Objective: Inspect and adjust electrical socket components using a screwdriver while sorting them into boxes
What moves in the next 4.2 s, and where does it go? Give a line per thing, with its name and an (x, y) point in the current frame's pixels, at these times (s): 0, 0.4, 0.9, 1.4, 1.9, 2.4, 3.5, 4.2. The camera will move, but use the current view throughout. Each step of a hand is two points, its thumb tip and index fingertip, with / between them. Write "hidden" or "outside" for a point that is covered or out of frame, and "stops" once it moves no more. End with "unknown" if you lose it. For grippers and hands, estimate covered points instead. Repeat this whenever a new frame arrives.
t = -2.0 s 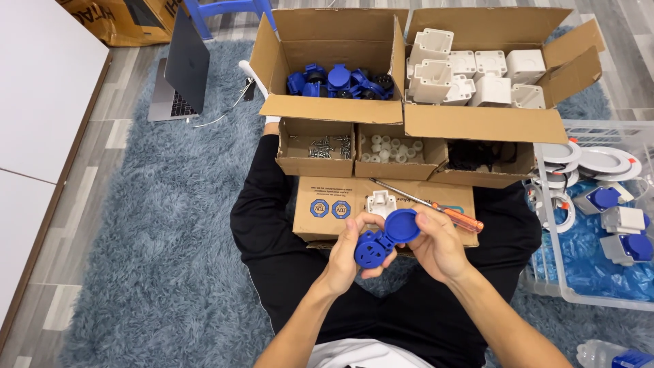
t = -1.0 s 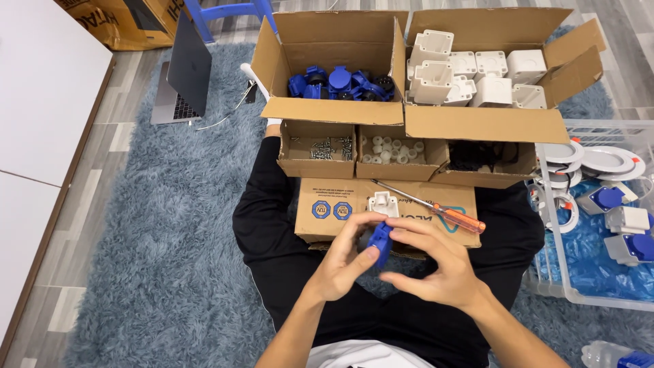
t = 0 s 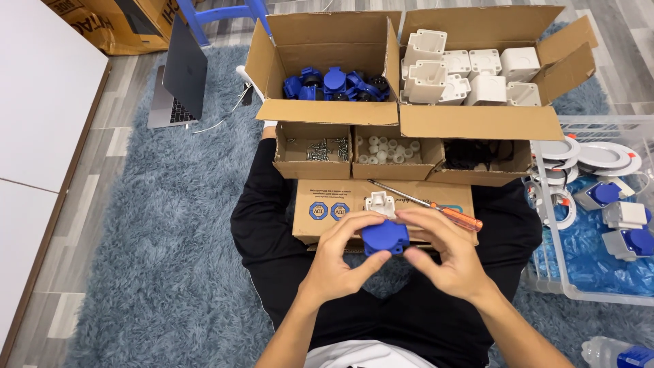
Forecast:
blue flip-lid socket insert: (385, 238) (385, 237) (388, 235) (385, 233) (381, 229) (369, 223) (348, 81) (376, 78)
white square socket housing: (380, 206) (380, 206) (380, 206) (380, 206) (380, 206) (380, 206) (380, 210) (373, 235)
left hand: (388, 253)/(383, 222) (386, 250)/(382, 210) (389, 248)/(384, 220) (388, 250)/(384, 217) (375, 234)/(382, 209) (387, 243)/(368, 198) (354, 89)/(344, 70) (356, 235)/(367, 213)
right hand: (407, 248)/(400, 219) (403, 248)/(403, 231) (405, 243)/(401, 220) (408, 245)/(403, 211) (403, 241)/(397, 227) (399, 240)/(399, 201) (365, 231)/(378, 196) (368, 253)/(379, 214)

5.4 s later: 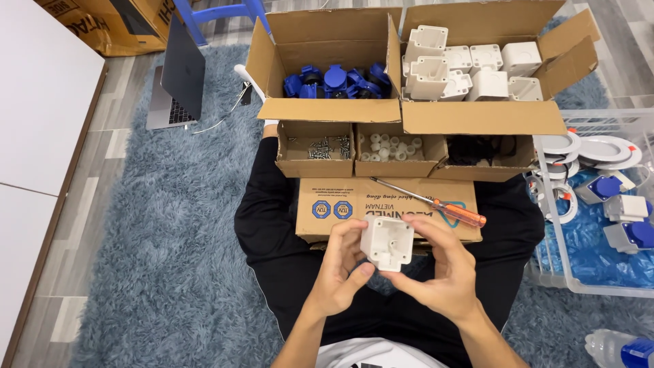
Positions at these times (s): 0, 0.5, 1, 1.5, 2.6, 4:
white square socket housing: (387, 242) (386, 243) (393, 246) (404, 252) stops
left hand: (372, 265)/(367, 228) (376, 266)/(365, 217) (382, 278)/(372, 226) (399, 286)/(386, 236) (401, 279)/(388, 240) (402, 282)/(388, 242)
right hand: (384, 272)/(415, 226) (382, 270)/(411, 234) (408, 271)/(405, 212) (407, 250)/(386, 220) (403, 252)/(390, 238) (402, 254)/(388, 238)

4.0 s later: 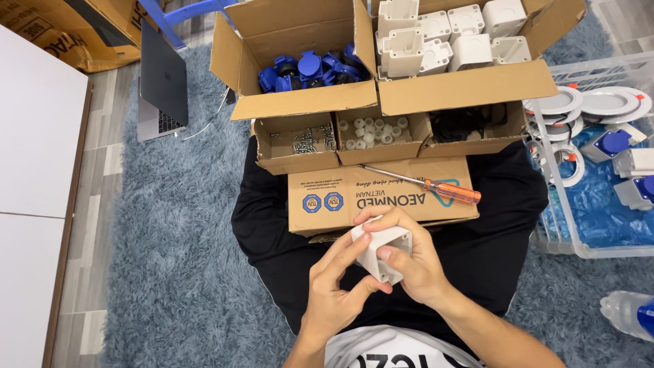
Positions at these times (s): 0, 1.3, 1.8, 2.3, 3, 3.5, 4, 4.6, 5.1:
white square socket housing: (382, 251) (378, 248) (379, 249) (380, 252) (381, 253) (381, 253) (384, 253) (375, 245) (368, 243)
left hand: (387, 276)/(367, 237) (384, 272)/(364, 234) (383, 273)/(365, 235) (382, 275)/(364, 237) (383, 276)/(366, 236) (383, 276)/(366, 236) (385, 277)/(365, 234) (375, 270)/(354, 224) (372, 276)/(341, 233)
right hand: (381, 249)/(368, 233) (379, 245)/(367, 232) (379, 250)/(366, 232) (377, 251)/(365, 232) (377, 252)/(365, 232) (378, 249)/(365, 232) (389, 252)/(365, 224) (395, 255)/(376, 212) (421, 232)/(410, 231)

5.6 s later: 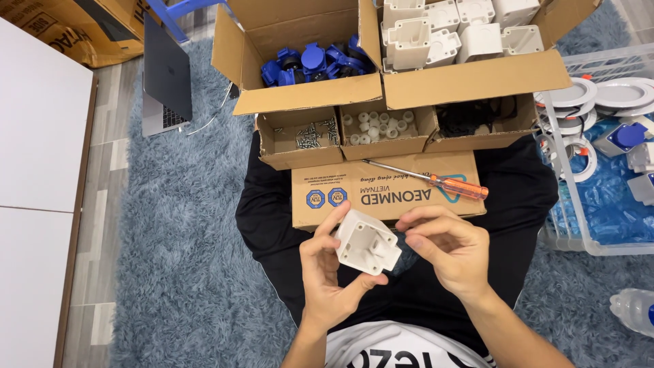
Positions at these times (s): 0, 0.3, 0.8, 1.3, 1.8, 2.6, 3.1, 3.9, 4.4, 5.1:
white square socket housing: (367, 243) (369, 247) (366, 253) (358, 252) (358, 251) (365, 254) (366, 259) (367, 257) (368, 259) (375, 258)
left hand: (383, 278)/(340, 246) (387, 283)/(340, 252) (392, 288)/(343, 231) (385, 290)/(340, 237) (381, 272)/(334, 229) (378, 276)/(348, 238) (380, 281)/(352, 241) (375, 278)/(353, 239) (376, 279)/(356, 240) (386, 273)/(367, 249)
right hand: (409, 240)/(411, 240) (407, 242)/(401, 238) (408, 238)/(396, 236) (398, 248)/(389, 235) (395, 265)/(401, 235) (387, 275)/(399, 256) (388, 275)/(393, 262) (387, 273)/(394, 262) (389, 269)/(391, 263) (381, 325)/(381, 257)

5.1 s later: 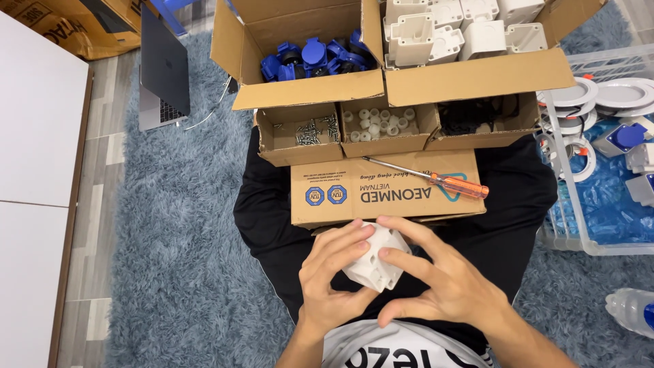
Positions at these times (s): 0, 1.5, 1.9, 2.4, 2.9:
right hand: (380, 323)/(381, 255) (382, 296)/(382, 262) (387, 294)/(390, 256) (382, 289)/(378, 251) (381, 278)/(379, 234)

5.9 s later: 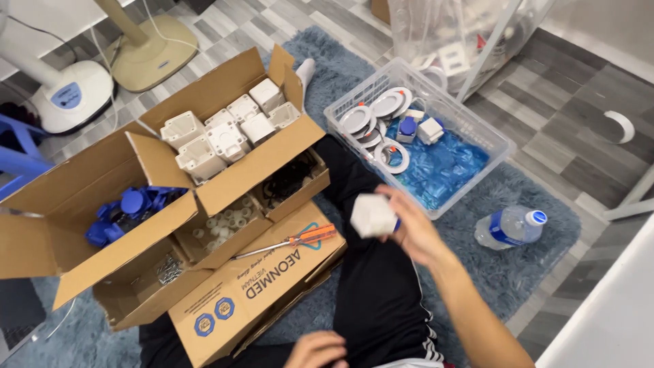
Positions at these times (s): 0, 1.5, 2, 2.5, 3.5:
assembled white socket with blue lid: (375, 216) (231, 310) (224, 315) stops
left hand: (348, 362)/(346, 350) (253, 296)/(245, 287) (243, 306)/(244, 295) (245, 308)/(250, 297) (253, 304)/(238, 287)
right hand: (390, 200)/(377, 190) (263, 306)/(248, 274) stops

